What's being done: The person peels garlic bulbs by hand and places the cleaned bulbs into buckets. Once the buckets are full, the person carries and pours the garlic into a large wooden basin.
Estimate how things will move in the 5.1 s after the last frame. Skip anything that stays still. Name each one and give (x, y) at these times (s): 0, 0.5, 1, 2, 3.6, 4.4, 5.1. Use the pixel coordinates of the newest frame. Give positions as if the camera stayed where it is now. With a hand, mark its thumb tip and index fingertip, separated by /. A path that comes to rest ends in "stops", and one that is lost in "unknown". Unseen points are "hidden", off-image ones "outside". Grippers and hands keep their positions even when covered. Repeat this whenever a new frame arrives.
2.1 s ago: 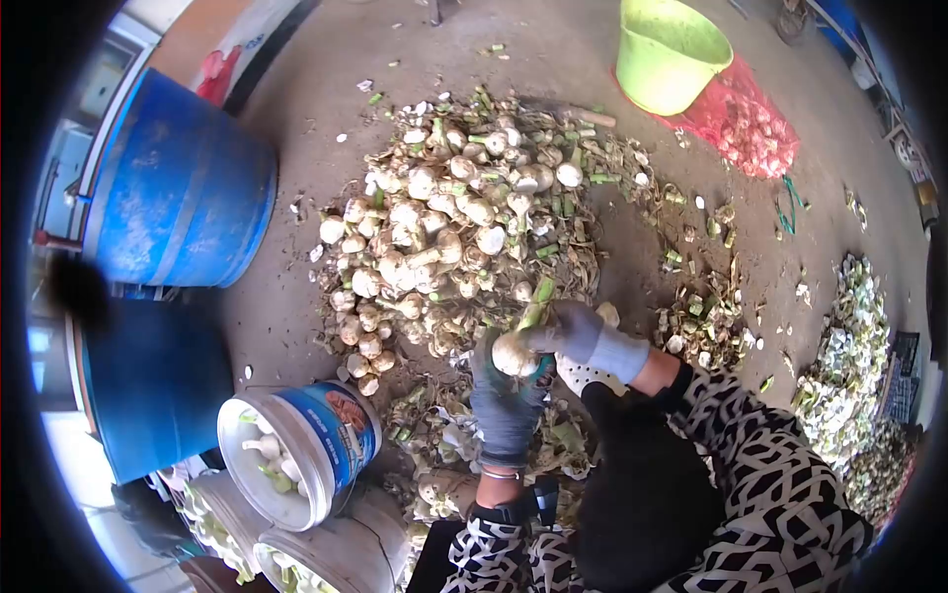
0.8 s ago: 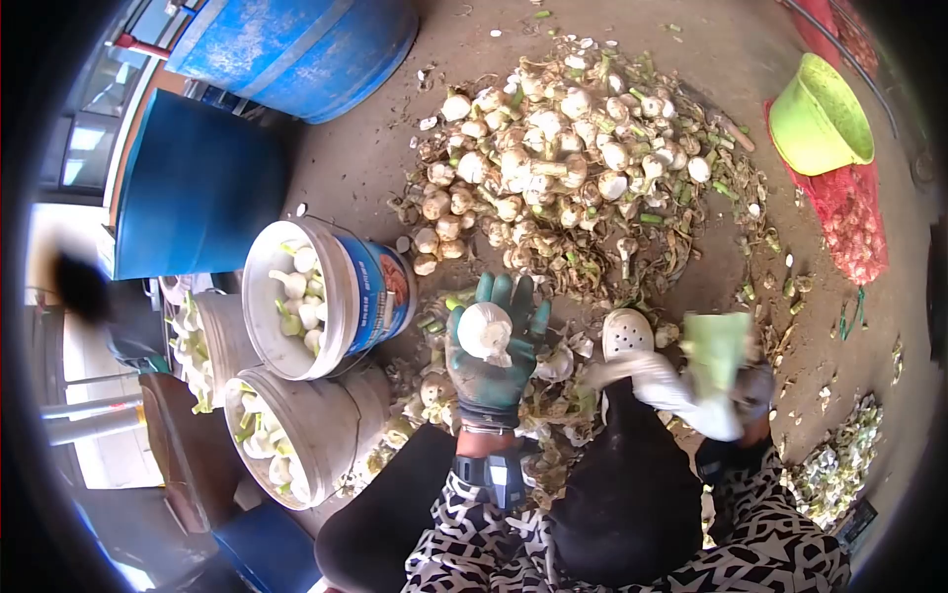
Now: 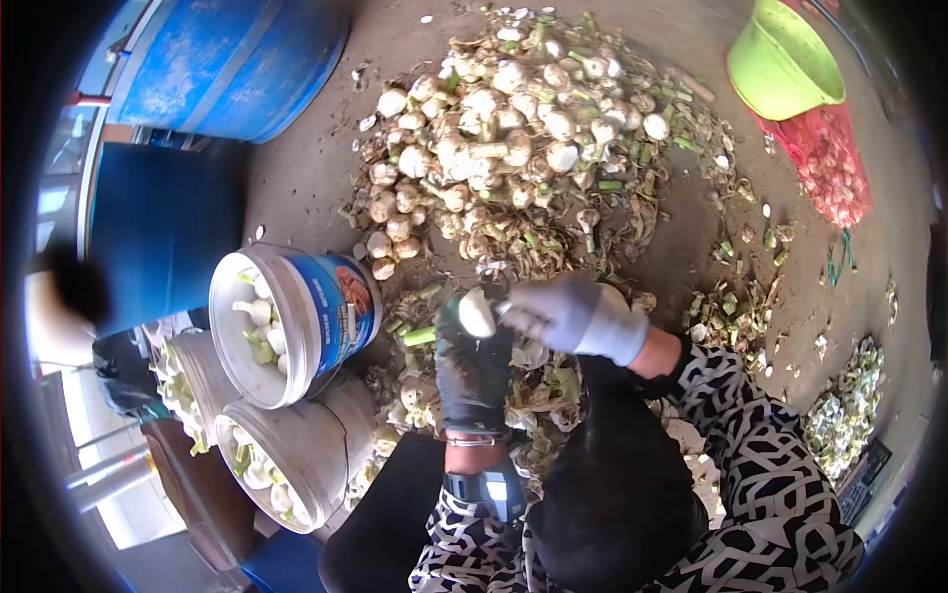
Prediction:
garlic bulb: hidden hidden (503, 326) (490, 321) (420, 340) hidden hidden
garlic bulb: hidden hidden hidden hidden hidden (532, 294) (513, 329)
left hand: (445, 317)/(461, 305) (335, 432)/(345, 414) (529, 345)/(493, 305) (482, 351)/(472, 294) (375, 348)/(390, 319) (554, 307)/(512, 271) (501, 327)/(517, 292)
right hand: (515, 318)/(531, 305) (644, 313)/(638, 290) (540, 336)/(533, 292) (550, 315)/(536, 295) (611, 359)/(597, 356) (552, 284)/(535, 272) (547, 313)/(535, 321)

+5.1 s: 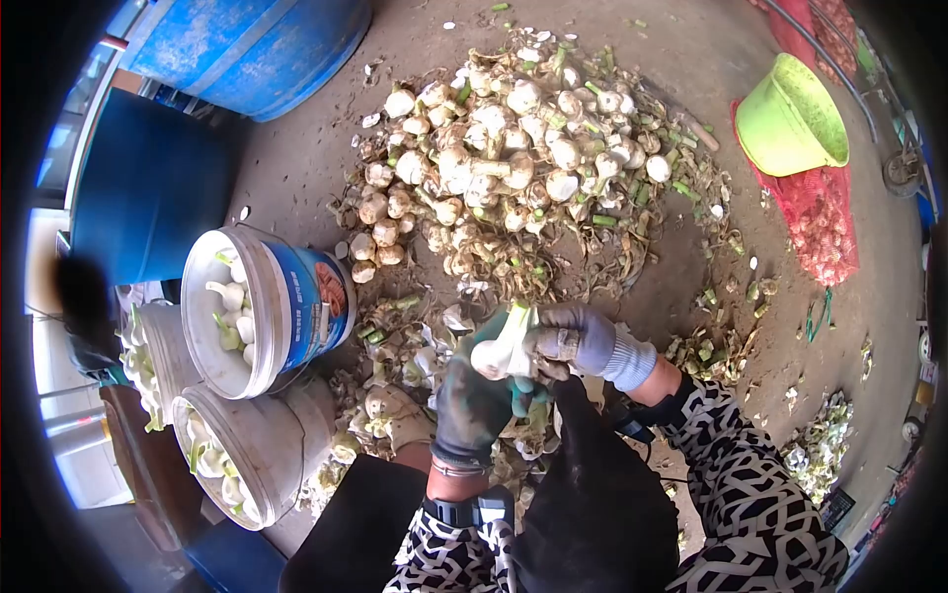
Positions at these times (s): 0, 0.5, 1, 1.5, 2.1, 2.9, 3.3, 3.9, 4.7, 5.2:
garlic bulb: (496, 356) (479, 360) (463, 369) (461, 384) (491, 371) (496, 376) (495, 363) hidden hidden hidden
garlic bulb: hidden hidden hidden hidden hidden hidden hidden hidden (505, 329) (485, 374)
left hand: (485, 352)/(503, 317) (493, 375)/(491, 351) (416, 359)/(457, 318) (453, 371)/(481, 340) (456, 358)/(466, 309) (503, 377)/(478, 339) (511, 361)/(487, 334) (235, 383)/(267, 324) (531, 351)/(494, 307) (493, 335)/(493, 315)
right hand: (533, 343)/(519, 349) (523, 346)/(517, 371) (555, 415)/(551, 386) (482, 384)/(494, 384) (491, 372)/(494, 351) (532, 366)/(526, 378) (527, 343)/(523, 369) (538, 321)/(529, 300) (525, 317)/(522, 305) (527, 369)/(506, 377)

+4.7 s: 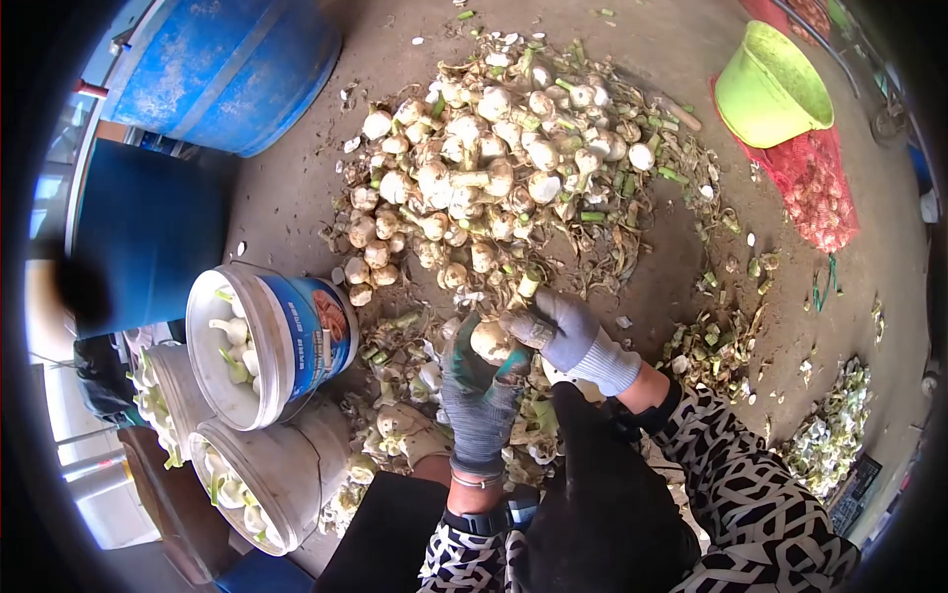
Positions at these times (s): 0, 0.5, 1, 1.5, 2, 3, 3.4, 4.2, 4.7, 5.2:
garlic bulb: (493, 339) (480, 385) (491, 366) (497, 367) (437, 372) (223, 487) hidden hidden hidden hidden
garlic bulb: (484, 256) (484, 256) (484, 256) (484, 256) (484, 256) (484, 256) (455, 323) (463, 383) (464, 369) (473, 387)
left hand: (521, 358)/(481, 318) (487, 345)/(486, 325) (517, 386)/(478, 338) (476, 369)/(490, 334) (389, 374)/(416, 343) (218, 510)/(218, 453) (443, 360)/(426, 342) (475, 391)/(453, 352) (482, 389)/(453, 346) (481, 396)/(471, 367)
right hand: (511, 325)/(508, 313) (517, 377)/(499, 386) (515, 365)/(517, 371) (533, 368)/(513, 368) (553, 429)/(526, 386) (500, 316)/(517, 297) (482, 324)/(443, 294) (502, 378)/(482, 374) (486, 355)/(481, 344) (500, 366)/(490, 370)

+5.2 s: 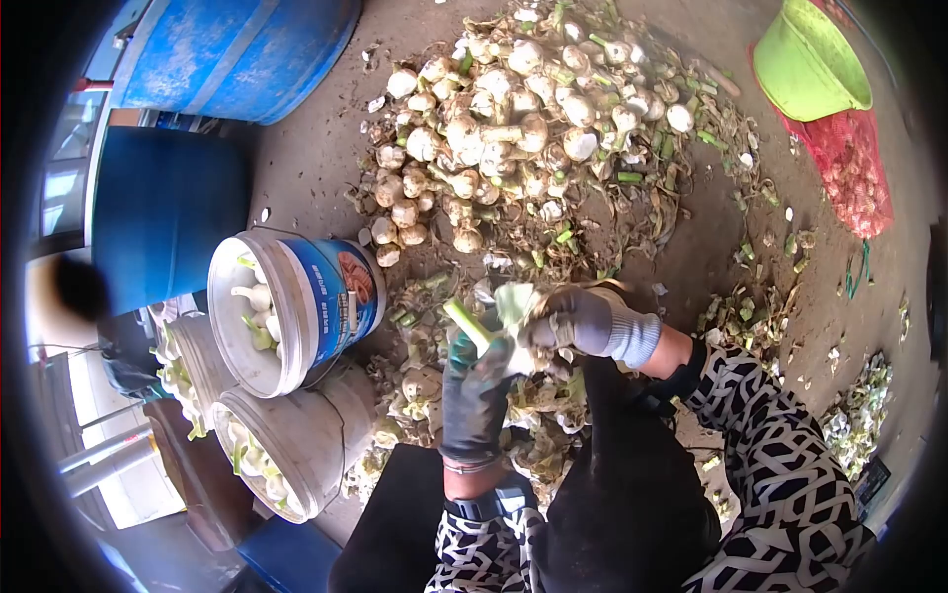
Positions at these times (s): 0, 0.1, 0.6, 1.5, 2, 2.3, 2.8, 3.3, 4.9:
garlic bulb: (504, 353) (495, 359) (400, 381) hidden hidden hidden hidden hidden hidden
garlic bulb: (467, 239) (467, 239) (467, 239) (489, 325) (493, 331) (508, 350) (478, 369) (341, 377) hidden
left hand: (511, 363)/(502, 332) (514, 352)/(492, 325) (375, 384)/(387, 336) (504, 346)/(453, 311) (488, 345)/(475, 315) (491, 335)/(487, 322) (427, 351)/(456, 335) (315, 390)/(323, 362) (449, 351)/(473, 330)
right hand: (533, 332)/(522, 335) (545, 311)/(533, 315) (584, 352)/(570, 344) (513, 319)/(507, 290) (518, 322)/(510, 322) (533, 340)/(524, 357) (606, 334)/(595, 360) (585, 349)/(569, 321) (561, 308)/(561, 339)

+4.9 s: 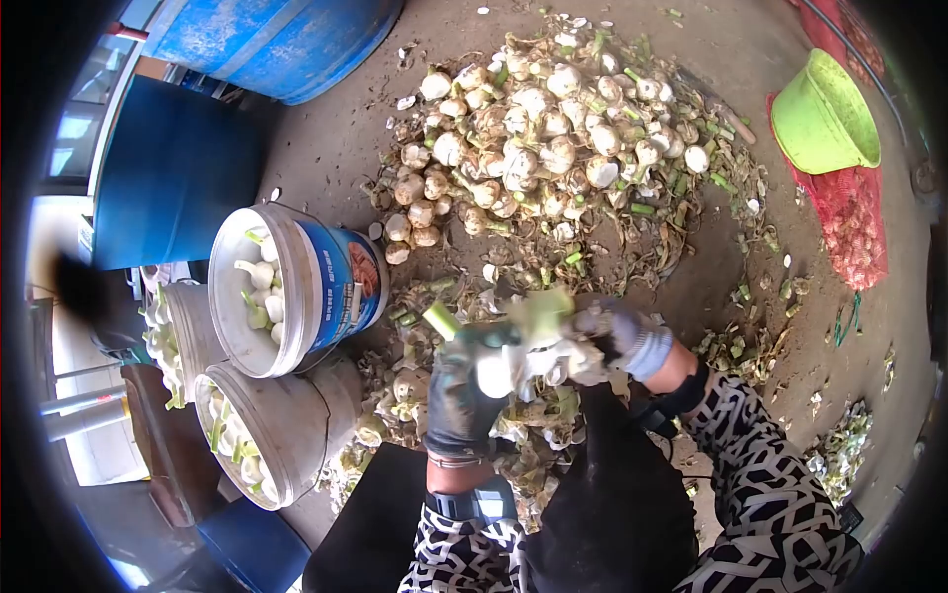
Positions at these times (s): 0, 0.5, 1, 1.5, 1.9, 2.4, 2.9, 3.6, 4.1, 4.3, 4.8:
garlic bulb: (496, 371) (386, 357) hidden hidden hidden hidden hidden hidden hidden hidden hidden
garlic bulb: hidden hidden hidden (523, 323) (519, 343) (523, 353) (439, 343) hidden hidden hidden hidden
garlic bulb: hidden hidden hidden hidden hidden hidden hidden hidden (604, 250) (585, 256) (576, 323)
left hand: (470, 349)/(493, 332) (337, 365)/(360, 325) (342, 355)/(355, 322) (555, 347)/(489, 294) (537, 356)/(506, 302) (527, 344)/(526, 324) (405, 335)/(428, 297) (388, 334)/(422, 315) (551, 308)/(548, 291) (549, 315)/(547, 304) (604, 342)/(557, 289)
right hand: (579, 320)/(575, 350) (609, 405)/(594, 382) (532, 182)/(507, 146) (535, 320)/(530, 295) (559, 330)/(555, 329) (571, 339)/(565, 362) (687, 423)/(661, 438) (615, 197)/(595, 165) (617, 243)/(629, 230) (579, 256)/(581, 237) (589, 306)/(587, 302)

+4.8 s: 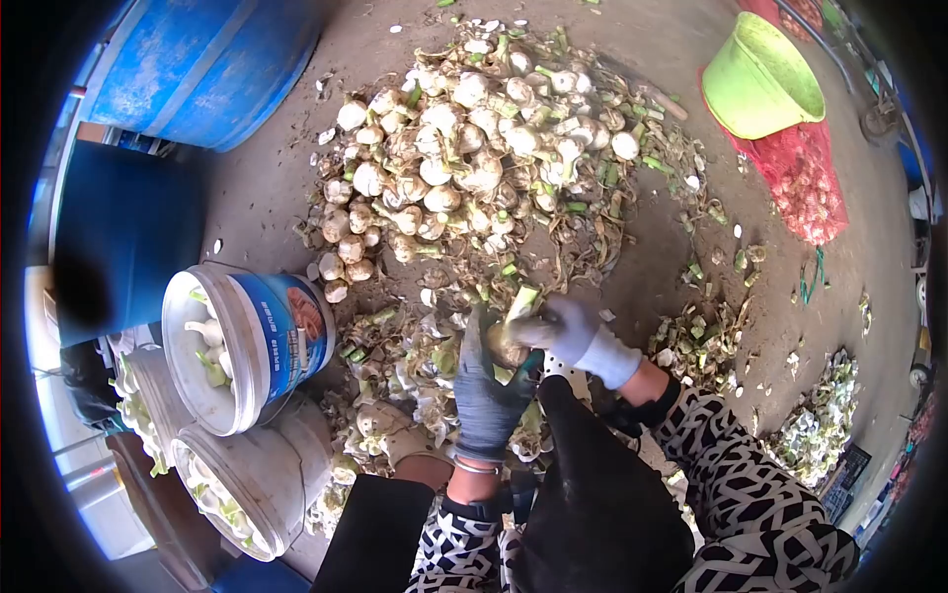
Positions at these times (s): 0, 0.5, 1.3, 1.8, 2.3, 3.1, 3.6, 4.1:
garlic bulb: (508, 342) (491, 388) (395, 405) (383, 401) (330, 421) hidden hidden hidden
garlic bulb: hidden hidden hidden hidden hidden (488, 341) (474, 366) (481, 377)
left hand: (540, 356)/(483, 311) (501, 366)/(479, 336) (343, 394)/(372, 379) (416, 383)/(407, 368) (352, 412)/(326, 397) (514, 357)/(464, 313) (480, 373)/(473, 345) (486, 384)/(475, 360)
right hand: (518, 324)/(517, 318) (528, 358)/(524, 372) (592, 334)/(555, 327) (423, 395)/(387, 364) (527, 372)/(534, 356) (513, 295)/(502, 290) (505, 352)/(494, 361) (496, 351)/(485, 363)

